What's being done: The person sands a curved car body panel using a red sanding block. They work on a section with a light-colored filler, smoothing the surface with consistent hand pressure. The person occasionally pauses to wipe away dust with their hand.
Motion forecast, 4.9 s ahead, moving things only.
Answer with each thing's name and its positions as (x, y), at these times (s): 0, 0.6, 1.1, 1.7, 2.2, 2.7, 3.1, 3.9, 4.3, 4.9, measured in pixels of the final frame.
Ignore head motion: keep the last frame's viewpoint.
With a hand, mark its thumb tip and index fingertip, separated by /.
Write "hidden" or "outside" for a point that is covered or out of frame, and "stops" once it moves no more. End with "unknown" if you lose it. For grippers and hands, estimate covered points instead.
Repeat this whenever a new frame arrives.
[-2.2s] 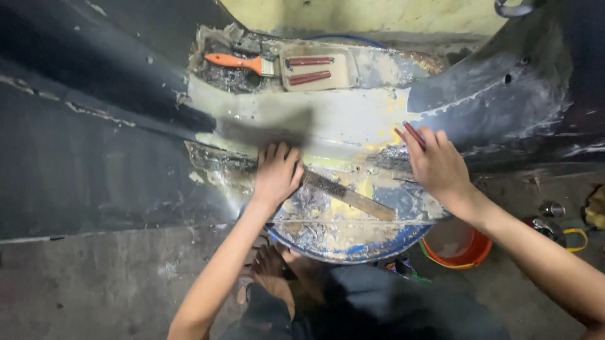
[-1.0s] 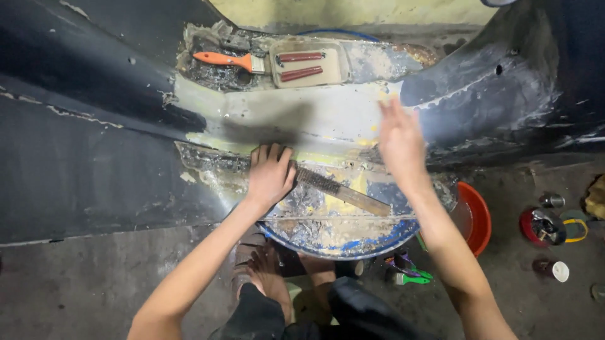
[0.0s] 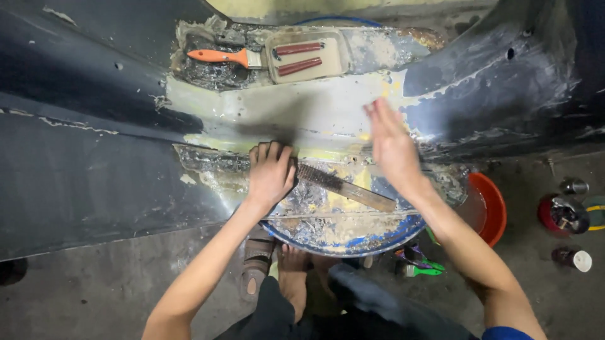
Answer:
red sanding block: (376, 114) (344, 107) (364, 105) (352, 102) (388, 95) (362, 114) (355, 87) (334, 108) (333, 114) (322, 125)
right hand: (381, 128)/(378, 107) (348, 118)/(340, 99) (368, 117)/(361, 100) (357, 111)/(347, 96) (370, 110)/(376, 104) (359, 125)/(353, 116) (353, 97)/(353, 94) (341, 111)/(339, 110) (342, 117)/(340, 115) (330, 128)/(328, 126)

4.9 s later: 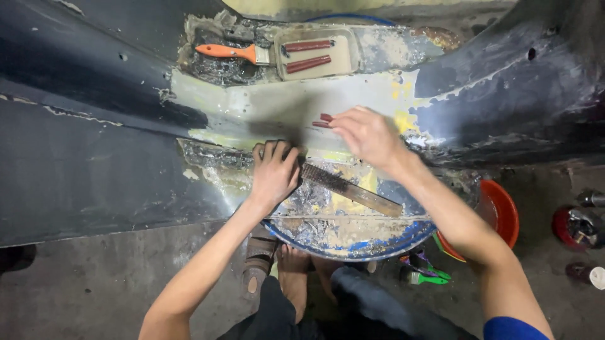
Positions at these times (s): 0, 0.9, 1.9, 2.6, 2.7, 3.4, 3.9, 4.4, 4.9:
red sanding block: (329, 122) (334, 101) (305, 70) (307, 97) (321, 82) (356, 88) (355, 93) (353, 103) (354, 94)
left hand: (298, 162)/(298, 153) (296, 163)/(296, 146) (295, 163)/(295, 146) (297, 160)/(295, 148) (295, 159)/(293, 147) (337, 93)/(344, 83) (335, 115)/(339, 90) (338, 123)/(338, 113) (341, 120)/(343, 110)
right hand: (337, 125)/(335, 123) (342, 98)/(331, 91) (312, 73)/(306, 71) (309, 90)/(309, 88) (321, 85)/(318, 84) (372, 95)/(365, 81) (362, 103)/(360, 92) (352, 122)/(353, 109) (351, 129)/(355, 108)

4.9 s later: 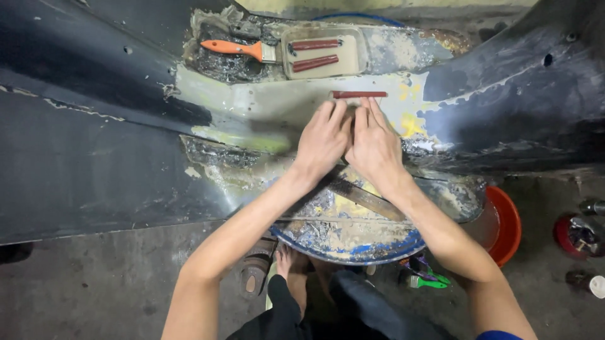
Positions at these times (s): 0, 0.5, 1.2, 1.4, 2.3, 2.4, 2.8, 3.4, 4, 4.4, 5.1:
red sanding block: (359, 97) (354, 89) (335, 99) (336, 94) (326, 117) (332, 96) (389, 90) (401, 118) (278, 90) (210, 79) (164, 71)
left hand: (346, 123)/(348, 113) (341, 125)/(345, 91) (326, 144)/(327, 100) (324, 151)/(325, 100) (310, 175)/(316, 116) (321, 154)/(323, 103) (377, 131)/(383, 99) (384, 167)/(395, 128) (284, 172)/(275, 106) (256, 165)/(209, 127) (264, 170)/(228, 147)
right hand: (355, 132)/(359, 111) (350, 126)/(353, 91) (327, 151)/(332, 102) (327, 154)/(331, 103) (314, 176)/(323, 119) (321, 160)/(330, 107) (374, 151)/(390, 102) (375, 182)/(396, 127) (273, 160)/(272, 113) (211, 132)/(206, 89) (164, 137)/(159, 64)

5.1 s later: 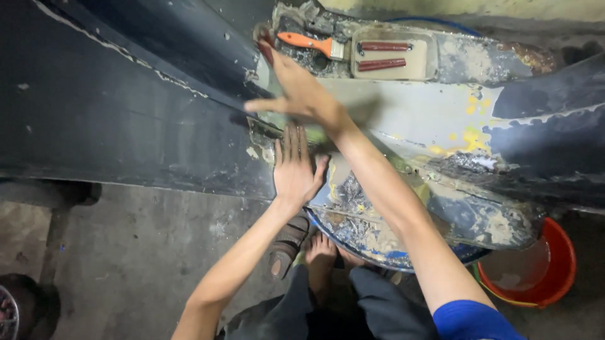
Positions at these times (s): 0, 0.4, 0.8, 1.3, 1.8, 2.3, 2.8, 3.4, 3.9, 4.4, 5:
red sanding block: (266, 49) (306, 81) (403, 119) (423, 120) (416, 113) (393, 98) (396, 99) (342, 89) (325, 88) (331, 88) (317, 82)
left hand: (327, 156)/(299, 128) (326, 157)/(302, 132) (324, 158)/(303, 131) (374, 177)/(364, 154) (370, 175)/(370, 155) (369, 174)/(369, 155) (369, 175)/(369, 154) (368, 177)/(364, 161) (366, 176)/(363, 156) (367, 173)/(363, 153) (365, 180)/(363, 161)
right hand: (252, 108)/(262, 42) (279, 127)/(299, 77) (366, 132)/(403, 122) (414, 149)/(416, 121) (389, 123)/(414, 118) (388, 125)/(391, 110) (401, 129)/(386, 98) (332, 123)/(319, 83) (306, 102)/(300, 79) (310, 107)/(306, 85) (290, 99)/(290, 81)

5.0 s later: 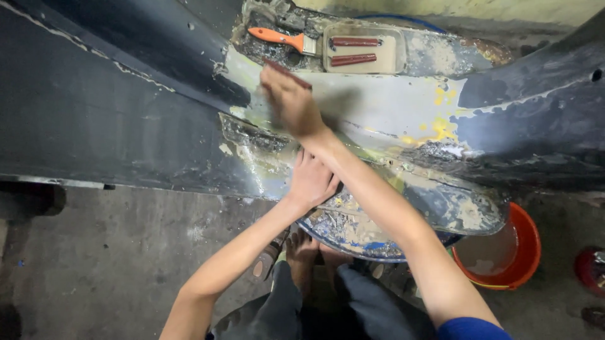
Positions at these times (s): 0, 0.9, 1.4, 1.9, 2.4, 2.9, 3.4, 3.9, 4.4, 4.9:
red sanding block: (286, 76) (292, 67) (382, 101) (406, 127) (470, 88) (495, 138) (470, 100) (474, 90) stops
right hand: (261, 94)/(259, 76) (261, 81)/(263, 60) (358, 121)/(355, 100) (383, 154)/(391, 124) (420, 101)/(456, 79) (431, 148)/(474, 131) (421, 118)/(454, 92) (428, 111)/(454, 89) stops

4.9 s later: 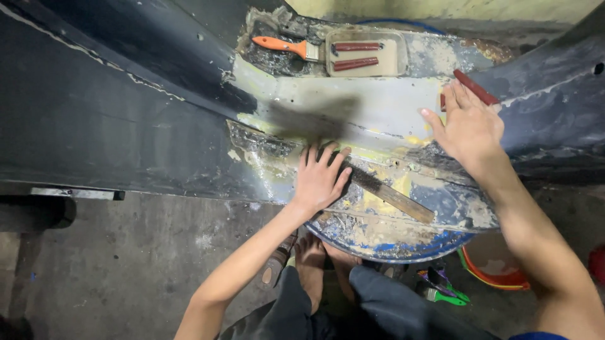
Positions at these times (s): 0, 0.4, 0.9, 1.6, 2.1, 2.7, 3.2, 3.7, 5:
red sanding block: (472, 90) (468, 88) (460, 81) (470, 106) (472, 68) (472, 72) (456, 83) (478, 103) (456, 117)
left hand: (349, 167)/(346, 145) (349, 166)/(345, 145) (350, 169)/(349, 150) (350, 169)/(347, 145) (349, 169)/(346, 146) (348, 169)/(346, 148) (345, 166)/(338, 157) (358, 183)/(348, 161) (357, 186)/(346, 170)
right hand: (427, 110)/(451, 85) (423, 106)/(449, 81) (412, 105)/(437, 78) (423, 128)/(456, 94) (424, 82)/(455, 69) (426, 84)/(452, 76) (406, 91)/(442, 74) (421, 119)/(456, 98) (400, 147)/(436, 113)

